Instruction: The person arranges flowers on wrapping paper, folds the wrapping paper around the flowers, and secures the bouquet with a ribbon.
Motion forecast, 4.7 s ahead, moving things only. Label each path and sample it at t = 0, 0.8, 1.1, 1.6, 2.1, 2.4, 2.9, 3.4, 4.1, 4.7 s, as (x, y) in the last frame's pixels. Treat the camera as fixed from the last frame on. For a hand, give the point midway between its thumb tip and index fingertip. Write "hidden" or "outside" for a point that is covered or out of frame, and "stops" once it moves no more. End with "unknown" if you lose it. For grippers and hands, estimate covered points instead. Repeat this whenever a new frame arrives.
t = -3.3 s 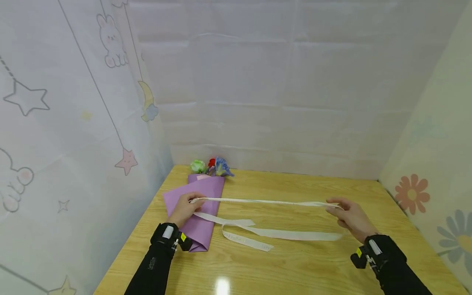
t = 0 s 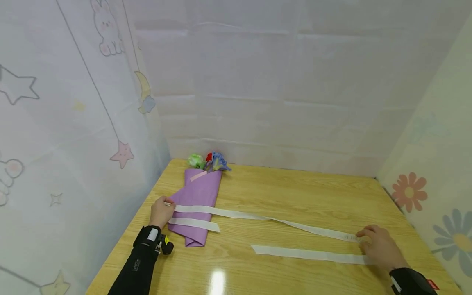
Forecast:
flower bouquet in purple wrapping paper: (200, 196) (200, 196) (200, 196) (200, 196) (200, 196) (200, 196) (200, 196) (200, 195) (203, 170) (214, 156)
white ribbon: (288, 223) (289, 230) (289, 233) (237, 217) stops
left hand: (177, 205) (175, 206) (174, 208) (184, 201) (197, 211) (192, 206) (195, 203) (193, 208) (190, 180) (213, 164)

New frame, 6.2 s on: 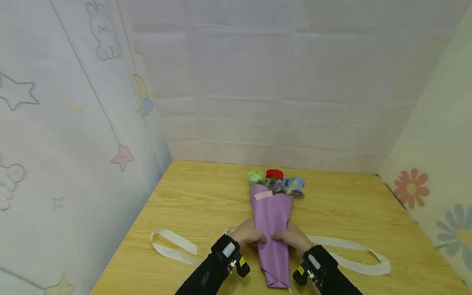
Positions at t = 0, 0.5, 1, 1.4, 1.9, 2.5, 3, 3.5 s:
flower bouquet in purple wrapping paper: (273, 222) (270, 213) stops
white ribbon: (312, 238) (312, 238) (312, 238) (312, 238) (296, 224) stops
left hand: (270, 238) (264, 223) (263, 218) (241, 216) (235, 212) (222, 208) (224, 192) (259, 182)
right hand: (281, 233) (279, 222) (287, 223) (310, 225) (315, 221) (344, 229) (347, 208) (331, 198)

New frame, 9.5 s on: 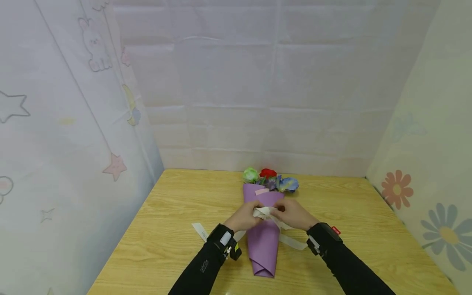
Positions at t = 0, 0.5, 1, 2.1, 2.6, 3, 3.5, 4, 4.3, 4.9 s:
white ribbon: (265, 214) (268, 212) (268, 213) (267, 217) (267, 220) (265, 220) (265, 221) (268, 222) stops
left hand: (269, 217) (270, 219) (271, 221) (265, 214) (265, 224) (256, 222) (250, 221) (242, 218) (234, 220) (223, 218)
right hand: (277, 214) (278, 205) (280, 209) (280, 213) (281, 214) (287, 211) (314, 204) (336, 207) (343, 213) (354, 209)

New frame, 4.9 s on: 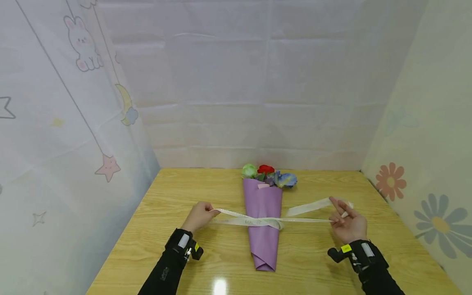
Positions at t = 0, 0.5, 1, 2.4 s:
left hand: (221, 215) (212, 218) (206, 202) unknown
right hand: (350, 203) (340, 207) (334, 210) unknown

